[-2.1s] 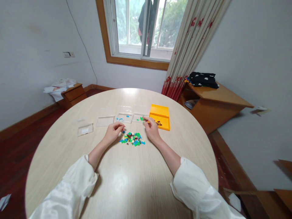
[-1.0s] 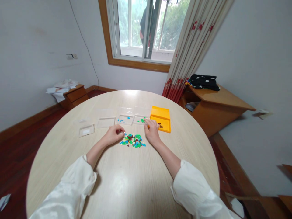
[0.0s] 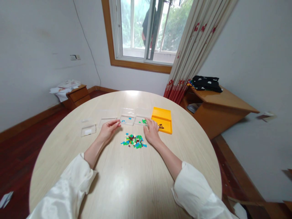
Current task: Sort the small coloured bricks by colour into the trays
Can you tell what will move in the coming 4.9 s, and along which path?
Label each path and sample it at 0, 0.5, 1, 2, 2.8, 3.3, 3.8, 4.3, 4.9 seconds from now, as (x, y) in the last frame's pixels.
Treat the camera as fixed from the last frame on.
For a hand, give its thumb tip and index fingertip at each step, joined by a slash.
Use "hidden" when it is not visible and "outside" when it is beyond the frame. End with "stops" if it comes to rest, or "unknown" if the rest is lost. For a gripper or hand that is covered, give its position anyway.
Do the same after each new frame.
small cream brick: (114, 120) (109, 118) (108, 119) (106, 123) stops
small blue brick: hidden hidden hidden (128, 130) (122, 123) stops
left hand: (120, 123)/(119, 121) (109, 118)/(109, 117) (106, 120)/(109, 118) (128, 130)/(130, 130) (121, 125)/(122, 124) (123, 126)/(124, 120) (127, 130)/(126, 123) (130, 134)/(135, 131) (131, 136)/(137, 129)
right hand: (145, 126)/(144, 118) (132, 137)/(127, 133) (128, 142)/(124, 137) (132, 136)/(127, 131) (136, 136)/(130, 138) (136, 137)/(129, 137) (136, 136)/(128, 135) (140, 131)/(133, 126) (139, 131)/(133, 126)

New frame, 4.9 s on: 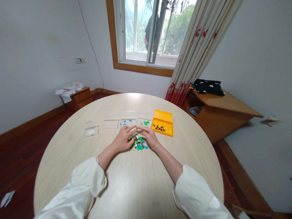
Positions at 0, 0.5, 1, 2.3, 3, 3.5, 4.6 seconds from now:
left hand: (134, 138)/(139, 131) (130, 135)/(133, 137) (130, 137)/(135, 140) (118, 123)/(124, 120) (119, 123)/(126, 121) (123, 124)/(122, 129) (131, 137)/(132, 139)
right hand: (142, 133)/(136, 128) (148, 130)/(146, 121) (147, 130)/(146, 120) (133, 146)/(127, 141) (131, 144)/(128, 139) (143, 133)/(137, 131) (141, 140)/(136, 138)

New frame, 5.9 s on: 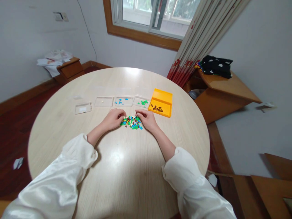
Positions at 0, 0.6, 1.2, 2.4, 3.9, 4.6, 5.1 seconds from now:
small brown brick: hidden hidden hidden (134, 123) (163, 103) hidden hidden
left hand: (123, 117)/(125, 118) (123, 116)/(126, 118) (124, 115)/(127, 116) (100, 101)/(101, 102) (124, 118)/(127, 119) (122, 124)/(123, 121) (120, 123)/(123, 123)
right hand: (137, 114)/(134, 112) (137, 115)/(136, 114) (135, 116)/(137, 114) (135, 123)/(133, 123) (163, 104)/(161, 103) (139, 119)/(134, 115) (140, 118)/(139, 120)

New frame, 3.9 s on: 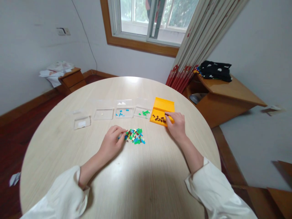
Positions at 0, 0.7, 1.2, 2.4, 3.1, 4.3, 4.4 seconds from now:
small green brick: hidden (140, 128) (142, 131) (143, 117) hidden hidden hidden
left hand: (125, 133)/(128, 134) (123, 139)/(125, 136) (121, 138)/(124, 137) (117, 137)/(119, 138) stops
right hand: (165, 116)/(163, 114) (141, 133)/(136, 128) (142, 131)/(140, 133) (145, 120)/(141, 118) (140, 132)/(136, 130) (144, 125)/(142, 124) (144, 125)/(142, 125)

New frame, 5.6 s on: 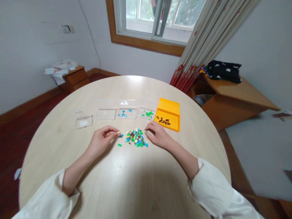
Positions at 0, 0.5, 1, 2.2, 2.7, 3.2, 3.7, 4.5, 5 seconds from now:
small cream brick: (119, 133) (119, 131) (118, 131) (102, 117) stops
tiny green brick: (146, 131) (145, 130) (145, 127) (146, 125) (151, 116) hidden hidden hidden hidden
flat green rectangular brick: (120, 145) (120, 145) (120, 145) (120, 145) (120, 145) (119, 146) (113, 130) (133, 143) (152, 118)
left hand: (120, 133)/(118, 133) (119, 132)/(119, 130) (119, 131)/(118, 131) (112, 127)/(113, 129) (119, 135)/(116, 141) (120, 146)/(120, 148) (114, 131)/(113, 132) (131, 147)/(134, 148) (119, 137)/(123, 137)
right hand: (146, 132)/(145, 133) (146, 129)/(145, 130) (147, 128)/(144, 129) (147, 128)/(145, 127) (151, 124)/(149, 114) (150, 125)/(150, 111) (149, 125)/(148, 113) (135, 145)/(130, 144) (154, 119)/(150, 117)

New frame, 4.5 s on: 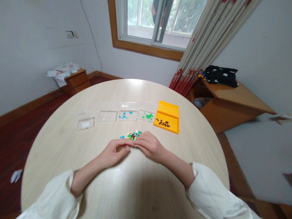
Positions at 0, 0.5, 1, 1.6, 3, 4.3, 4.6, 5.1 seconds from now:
flat green rectangular brick: (134, 144) (153, 119) (150, 116) hidden hidden hidden hidden hidden
flat blue brick: (122, 137) (122, 137) (123, 137) (119, 131) (121, 115) hidden hidden hidden
left hand: (132, 147)/(135, 148) (120, 138)/(124, 138) (122, 138)/(124, 137) (119, 133)/(120, 131) (123, 124)/(123, 113) (119, 123)/(122, 122) (119, 123)/(123, 122) (132, 129)/(132, 128)
right hand: (136, 146)/(131, 144) (154, 121)/(150, 119) (151, 122)/(148, 114) (150, 124)/(146, 117) (143, 134)/(136, 133) (144, 129)/(142, 130) stops

